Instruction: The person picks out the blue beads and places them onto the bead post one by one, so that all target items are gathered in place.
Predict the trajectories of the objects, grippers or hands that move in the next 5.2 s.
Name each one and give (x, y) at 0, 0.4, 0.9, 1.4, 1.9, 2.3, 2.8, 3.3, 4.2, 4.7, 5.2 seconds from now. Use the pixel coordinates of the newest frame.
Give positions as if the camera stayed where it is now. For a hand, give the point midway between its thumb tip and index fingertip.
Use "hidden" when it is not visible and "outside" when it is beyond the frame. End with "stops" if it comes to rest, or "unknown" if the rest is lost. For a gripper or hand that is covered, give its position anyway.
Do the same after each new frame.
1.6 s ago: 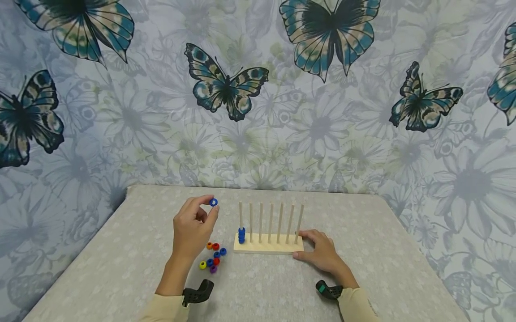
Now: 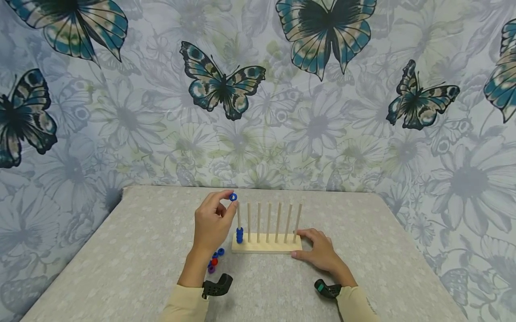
blue bead: (233, 197) (235, 199) (237, 200) (237, 201) (238, 201) (238, 202) (238, 203) (238, 203) (239, 227) stops

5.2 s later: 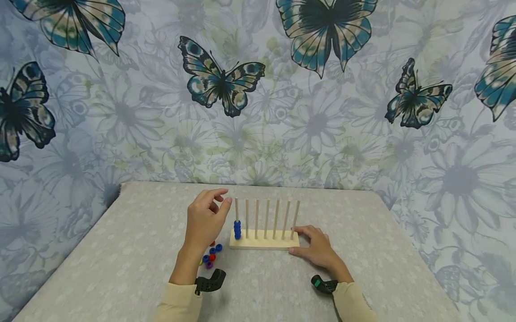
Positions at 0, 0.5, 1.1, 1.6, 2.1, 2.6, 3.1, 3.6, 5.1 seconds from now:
left hand: (224, 196) (210, 195) (201, 205) (197, 220) (196, 231) (197, 242) (200, 250) (201, 255) (200, 260)

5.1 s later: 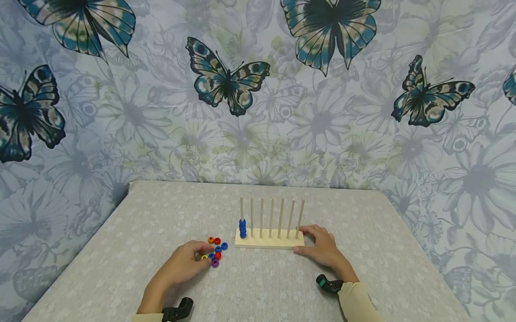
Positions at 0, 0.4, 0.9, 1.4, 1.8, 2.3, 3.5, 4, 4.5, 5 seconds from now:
blue bead: (212, 256) (212, 256) (211, 255) (212, 256) (211, 255) (211, 253) (209, 242) (209, 240) (211, 233) (214, 224)
left hand: (207, 256) (207, 257) (207, 257) (207, 257) (207, 256) (208, 254) (206, 244) (204, 241) (207, 234) (210, 226)

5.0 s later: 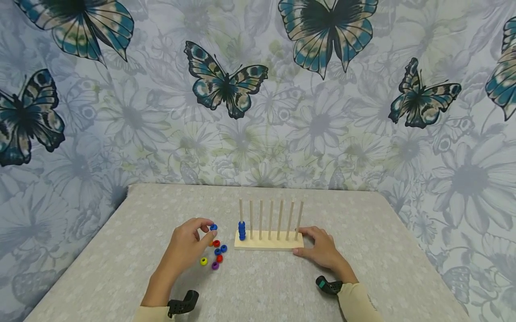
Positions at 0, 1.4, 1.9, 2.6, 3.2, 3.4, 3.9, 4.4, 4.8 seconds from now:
blue bead: (214, 227) (227, 208) (231, 203) (234, 192) (238, 195) (238, 196) stops
left hand: (209, 229) (223, 209) (227, 203) (230, 194) (234, 196) stops

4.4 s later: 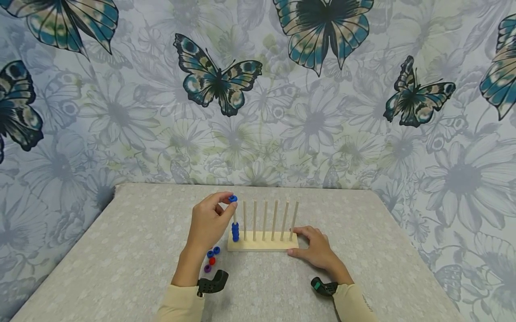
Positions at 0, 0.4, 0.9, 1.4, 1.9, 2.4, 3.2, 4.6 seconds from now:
blue bead: (233, 199) (234, 199) (234, 200) (234, 201) (235, 222) stops
left hand: (229, 200) (230, 200) (230, 201) (230, 202) (227, 200) (224, 197) (216, 195) (208, 212)

